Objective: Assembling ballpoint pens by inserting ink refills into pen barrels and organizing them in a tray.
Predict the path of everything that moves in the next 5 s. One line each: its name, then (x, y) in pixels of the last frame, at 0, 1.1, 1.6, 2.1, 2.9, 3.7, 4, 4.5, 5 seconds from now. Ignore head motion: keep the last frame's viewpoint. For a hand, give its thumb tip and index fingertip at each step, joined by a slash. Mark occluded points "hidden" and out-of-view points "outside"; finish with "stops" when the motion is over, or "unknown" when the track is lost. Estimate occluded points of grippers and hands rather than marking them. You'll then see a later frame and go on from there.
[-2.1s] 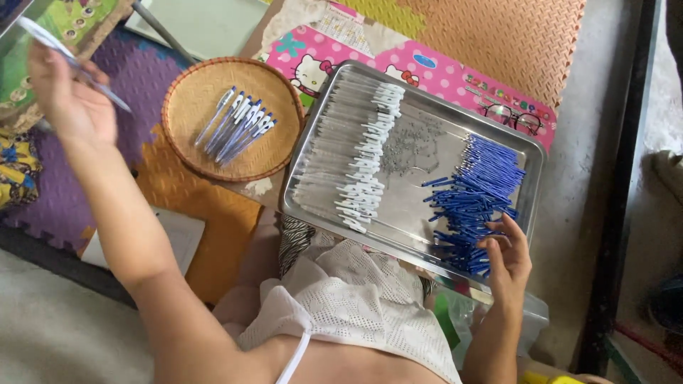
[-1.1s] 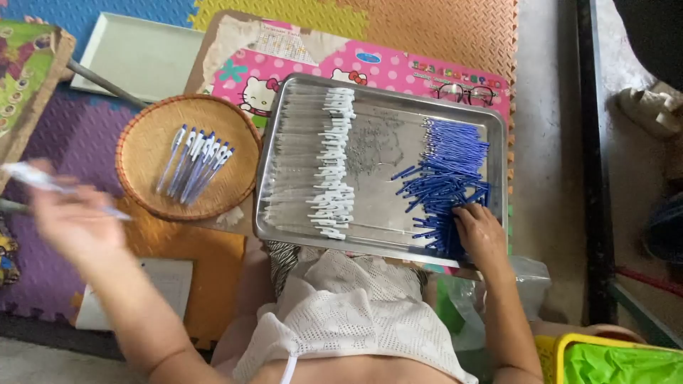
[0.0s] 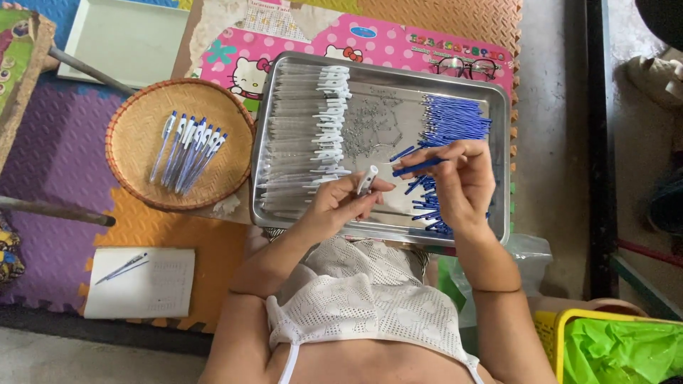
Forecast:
clear pen barrel with white clip: (364, 185) (395, 194) (402, 196) (391, 210) (230, 128) (166, 121) hidden hidden hidden
dark blue pen plunger: (418, 166) (415, 174) (417, 185) (414, 203) hidden hidden hidden hidden hidden
left hand: (373, 198)/(387, 188) (388, 215)/(404, 210) (382, 213)/(394, 207) (379, 220)/(382, 225) (232, 143)/(234, 142) (165, 132)/(163, 121) (179, 113)/(170, 92) (367, 133)/(366, 131) (361, 134)/(363, 133)
right hand: (447, 165)/(445, 156) (415, 178)/(411, 163) (386, 206)/(397, 172) (418, 199)/(389, 206) (416, 210)/(427, 180) (410, 212)/(419, 185) (418, 211)/(424, 187) (438, 193)/(432, 185) (456, 115)/(453, 113)

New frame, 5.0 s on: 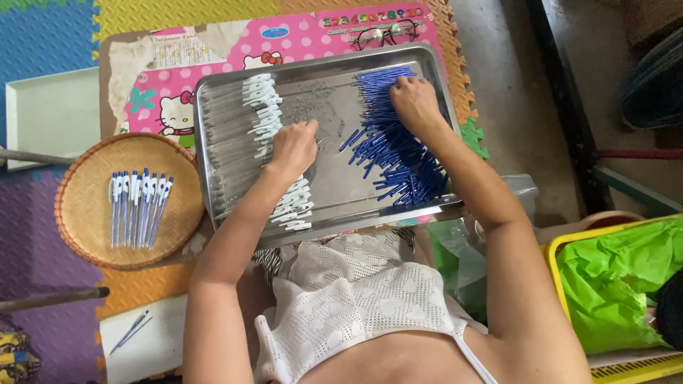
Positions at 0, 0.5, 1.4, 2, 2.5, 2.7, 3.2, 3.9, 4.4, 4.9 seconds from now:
blue ink refill: hidden hidden (382, 192) (379, 197) (375, 199) (370, 202) (382, 184) (378, 182) (360, 198) (362, 206)
clear pen barrel with white clip: hidden hidden hidden hidden hidden hidden hidden (258, 207) (298, 217) (317, 228)
left hand: (309, 137)/(311, 135) (312, 142)/(319, 128) (351, 211)/(353, 204) (349, 210)/(348, 204) (347, 211)/(346, 205) (350, 211)/(348, 207) (294, 193)/(296, 176) (277, 199)/(274, 185) (319, 216)/(324, 204) (327, 232)/(326, 219)
right hand: (397, 89)/(393, 88) (399, 106)/(400, 96) (385, 193)/(390, 183) (379, 197)/(378, 194) (367, 202)/(365, 200) (365, 204)/(356, 203) (386, 181)/(375, 180) (380, 182)/(369, 178) (367, 198)/(356, 196) (359, 211)/(347, 211)

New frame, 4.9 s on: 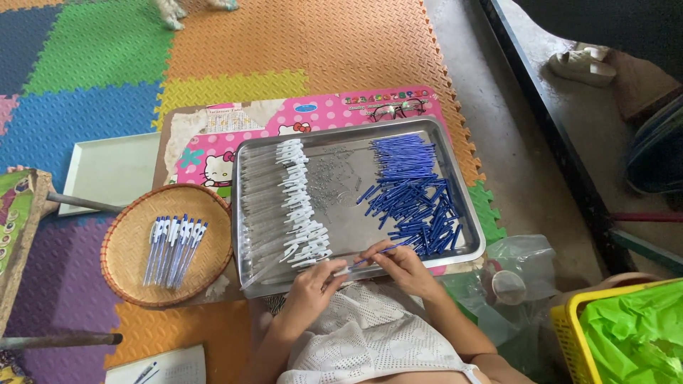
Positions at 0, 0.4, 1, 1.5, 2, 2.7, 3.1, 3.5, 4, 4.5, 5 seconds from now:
clear pen barrel with white clip: (335, 273) (347, 284) (351, 283) (336, 271) (345, 259) (369, 269) (374, 272) (375, 267) (370, 252) stops
dark blue pen plunger: hidden hidden hidden hidden (411, 234) (396, 236) (392, 239) (386, 234) (372, 225) (381, 227) (381, 227)
left hand: (345, 278)/(344, 265) (348, 297)/(351, 279) (352, 289)/(353, 274) (338, 283)/(338, 262) (354, 269)/(354, 250) (372, 278)/(388, 277) (376, 284)/(390, 276) (376, 279)/(389, 273) (374, 268)/(388, 266) stops
right hand: (375, 257)/(364, 257) (370, 267)/(360, 260) (359, 287)/(350, 253) (434, 209)/(428, 205) (417, 234)/(418, 229) (405, 232)/(408, 225) (392, 237)/(395, 228) (381, 235)/(382, 231) (385, 233)/(365, 214) (385, 227)/(378, 224) (385, 226)/(379, 227)

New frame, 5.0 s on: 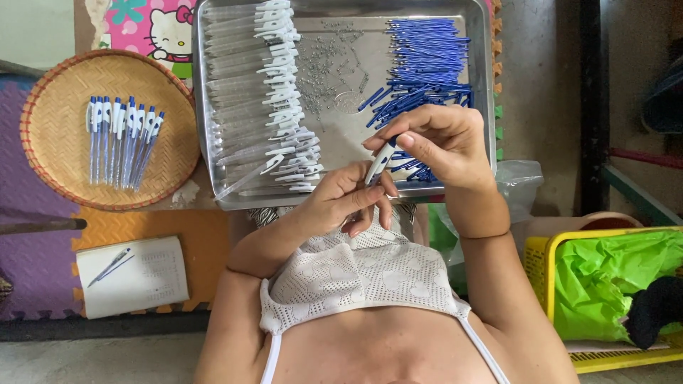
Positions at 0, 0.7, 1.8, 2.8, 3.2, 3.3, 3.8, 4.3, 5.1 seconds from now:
clear pen barrel with white clip: (377, 167) (374, 164) (383, 176) (380, 180) (382, 176) (372, 174) (85, 97) (85, 96) hidden
dark blue pen plunger: (394, 141) (389, 140) hidden hidden hidden (397, 163) hidden hidden hidden
left hand: (377, 188)/(392, 190) (378, 184)/(392, 186) (371, 177)/(384, 165) (371, 190)/(378, 189) (374, 189)/(382, 181) (363, 183)/(374, 164) (112, 107)/(93, 93) (125, 104)/(95, 87) unknown
right hand: (401, 140)/(391, 139) (396, 141)/(381, 138) (423, 176)/(373, 182) (408, 162)/(381, 188) (363, 183)/(364, 173) (364, 192)/(363, 149) (394, 163)/(393, 135) (391, 162)/(388, 138) (441, 121)/(444, 99)

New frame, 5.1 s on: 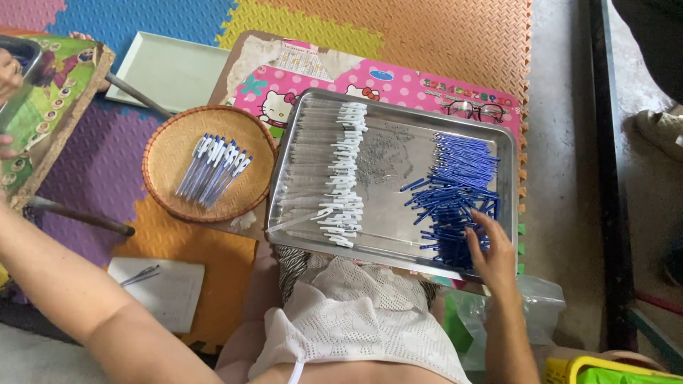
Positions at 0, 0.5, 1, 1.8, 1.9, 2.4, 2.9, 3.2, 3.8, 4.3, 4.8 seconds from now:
blue ink refill: hidden hidden hidden hidden (449, 170) (430, 178) (427, 177) (424, 178) (426, 172) (420, 176) (410, 181)
right hand: (466, 230)/(470, 213) (470, 168)/(458, 149) (471, 172)/(468, 172) (463, 178)/(459, 172) (454, 181)/(449, 173) (439, 185)/(433, 180) (435, 186)/(431, 182) (433, 186)/(428, 182) (437, 183)/(429, 175) (433, 186)/(424, 179) (429, 191)/(415, 182)

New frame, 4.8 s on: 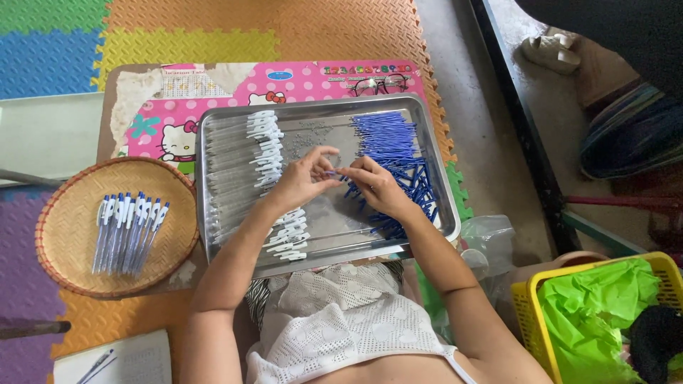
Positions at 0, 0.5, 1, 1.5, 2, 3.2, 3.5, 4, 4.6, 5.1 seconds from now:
blue ink refill: (335, 173) (345, 159) (342, 159) (339, 159) hidden hidden hidden hidden hidden hidden
clear pen barrel with white clip: hidden hidden (254, 158) (291, 154) (321, 186) (333, 239) (330, 240) (336, 229) (346, 249) (349, 248)
dark blue pen plunger: hidden hidden hidden hidden hidden hidden (397, 210) (366, 236) (374, 225) (364, 228)
left hand: (335, 183)/(332, 154) (268, 163)/(263, 152) (266, 160)/(263, 151) (304, 157)/(307, 145) (319, 191)/(329, 183) (334, 244)/(344, 229) (330, 246)/(337, 233) (338, 237)/(344, 220) (350, 259)/(356, 236) (352, 257)/(360, 238)
right hand: (356, 176)/(339, 172) (362, 166)/(345, 158) (360, 166)/(343, 159) (364, 163)/(341, 155) (366, 183)/(345, 187) (403, 217)/(403, 211) (404, 210)/(405, 204) (377, 239)/(376, 230) (390, 219)/(383, 213) (372, 223)/(364, 215)

